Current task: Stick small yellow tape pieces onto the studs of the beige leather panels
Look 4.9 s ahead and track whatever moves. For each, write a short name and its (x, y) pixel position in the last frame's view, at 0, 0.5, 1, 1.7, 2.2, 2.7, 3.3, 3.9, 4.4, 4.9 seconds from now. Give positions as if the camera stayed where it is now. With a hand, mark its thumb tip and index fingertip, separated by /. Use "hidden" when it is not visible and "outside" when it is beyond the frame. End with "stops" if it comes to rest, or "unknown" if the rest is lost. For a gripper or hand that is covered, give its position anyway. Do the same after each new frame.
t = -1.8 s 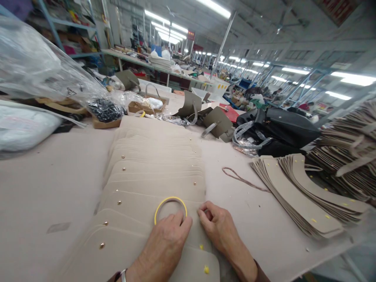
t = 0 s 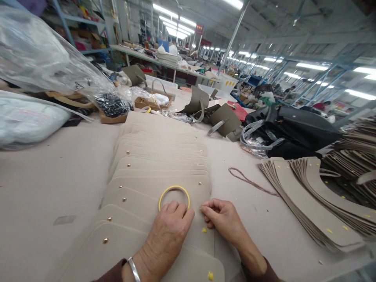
yellow tape roll: (175, 202) (170, 202) (169, 203) (176, 211) (178, 205) (180, 201) (177, 202) (175, 203) (176, 202) (178, 201)
small yellow tape piece: hidden hidden hidden hidden hidden hidden (202, 202) (201, 203) (200, 214) (199, 228)
left hand: (186, 218)/(187, 221) (181, 215)/(184, 218) (180, 212)/(183, 217) (191, 221)/(199, 200) unknown
right hand: (202, 207)/(201, 212) (207, 205)/(206, 203) (203, 207)/(201, 210) (202, 219)/(194, 212) unknown

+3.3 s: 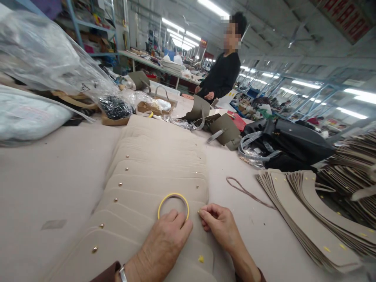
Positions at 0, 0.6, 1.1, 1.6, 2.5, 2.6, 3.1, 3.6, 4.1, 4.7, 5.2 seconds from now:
small yellow tape piece: (199, 211) (198, 212) (197, 225) (195, 240) (195, 240) (195, 240) (195, 240) (195, 240) (195, 240) hidden hidden

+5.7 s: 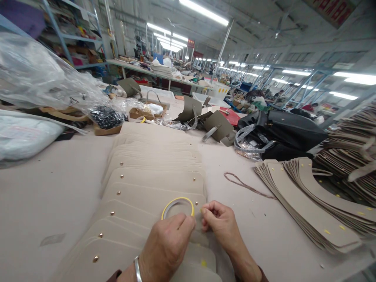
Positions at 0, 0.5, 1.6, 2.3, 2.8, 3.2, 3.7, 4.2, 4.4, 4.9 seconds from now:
yellow tape roll: (178, 213) (174, 207) (172, 206) (173, 207) (173, 205) (170, 201) (170, 201) (169, 203) (172, 200) (174, 206)
left hand: (189, 225)/(191, 233) (186, 226)/(185, 227) (181, 220)/(185, 225) (185, 219)/(192, 213) (185, 216)/(187, 224) (184, 217)/(183, 220) (181, 216)/(182, 218) (180, 213)/(182, 218) (182, 213)/(187, 215) (186, 220)/(193, 202)
right hand: (200, 207)/(201, 214) (198, 207)/(197, 212) (198, 215)/(196, 222) (195, 218)/(188, 224) (198, 203)/(199, 209) (195, 205)/(193, 211) (198, 204)/(200, 205) (196, 207)/(195, 212) (195, 221)/(199, 234) (193, 217)/(185, 220)

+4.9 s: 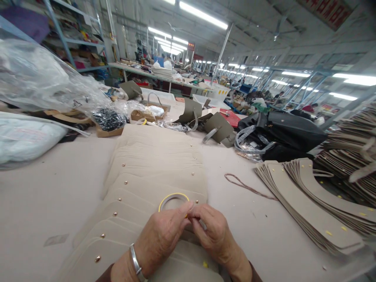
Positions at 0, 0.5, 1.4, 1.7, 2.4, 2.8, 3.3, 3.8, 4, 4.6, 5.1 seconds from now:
yellow tape roll: (175, 208) (171, 208) (172, 203) (171, 203) (170, 203) (172, 204) (175, 203) (176, 198) stops
left hand: (187, 221)/(193, 204) (186, 217)/(187, 228) (184, 221)/(184, 223) (183, 220)/(184, 223) (183, 216)/(183, 220) (185, 214)/(194, 198) (186, 218)/(195, 210) (188, 211)/(191, 218) (190, 205)/(190, 213) (189, 212)/(188, 214) (187, 211)/(186, 213)
right hand: (194, 219)/(186, 221) (195, 216)/(192, 222) (198, 206)/(194, 212) (198, 206)/(196, 201) (197, 208)/(195, 214) (199, 211)/(193, 212) (196, 216)/(189, 221) (195, 209)/(194, 213) (204, 198)/(204, 204) (200, 202)/(197, 207) (204, 200)/(203, 201)

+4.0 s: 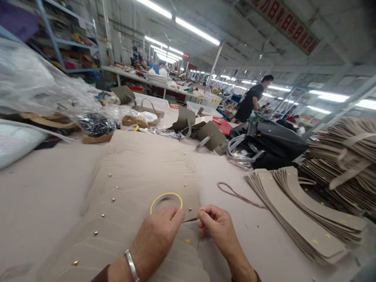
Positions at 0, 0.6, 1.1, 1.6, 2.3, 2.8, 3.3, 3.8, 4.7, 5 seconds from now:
left hand: (182, 219)/(182, 228) (181, 226)/(180, 228) (178, 225)/(178, 228) (176, 224)/(177, 229) (178, 224)/(187, 206) (179, 222)/(179, 232) (178, 229)/(179, 230) (177, 228)/(178, 230) (178, 220)/(184, 219) (181, 223)/(189, 206)
right hand: (197, 210)/(197, 216) (192, 215)/(190, 220) (197, 213)/(196, 214) (192, 215)/(190, 222) (188, 223)/(179, 222) (188, 224)/(184, 229) (191, 206)/(190, 211) (191, 206)/(193, 199) (192, 225)/(189, 232) (191, 222)/(184, 219)

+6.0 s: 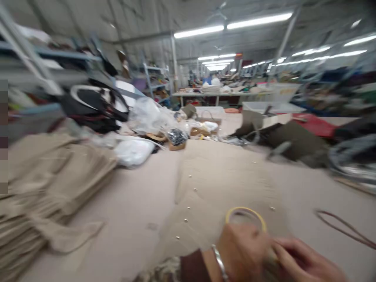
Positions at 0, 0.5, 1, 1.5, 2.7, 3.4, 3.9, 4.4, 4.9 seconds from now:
yellow tape roll: (246, 224) (243, 222) (245, 224) (244, 224) (255, 225) (254, 227) (246, 221) (244, 221) (244, 216)
left hand: (278, 264)/(269, 259) (260, 242)/(261, 248) (260, 246)/(263, 253) (259, 244)/(262, 250) (274, 248)/(281, 229) (269, 244)/(271, 255) (260, 243)/(264, 248) (258, 242)/(262, 249) (258, 235)/(263, 242)
right hand: (269, 244)/(271, 249) (288, 242)/(288, 250) (284, 243)/(279, 250) (291, 250)/(289, 256) (285, 251)/(273, 246) (284, 234)/(284, 243) (279, 229)/(277, 236) (284, 234)/(282, 242) (282, 247)/(280, 256)

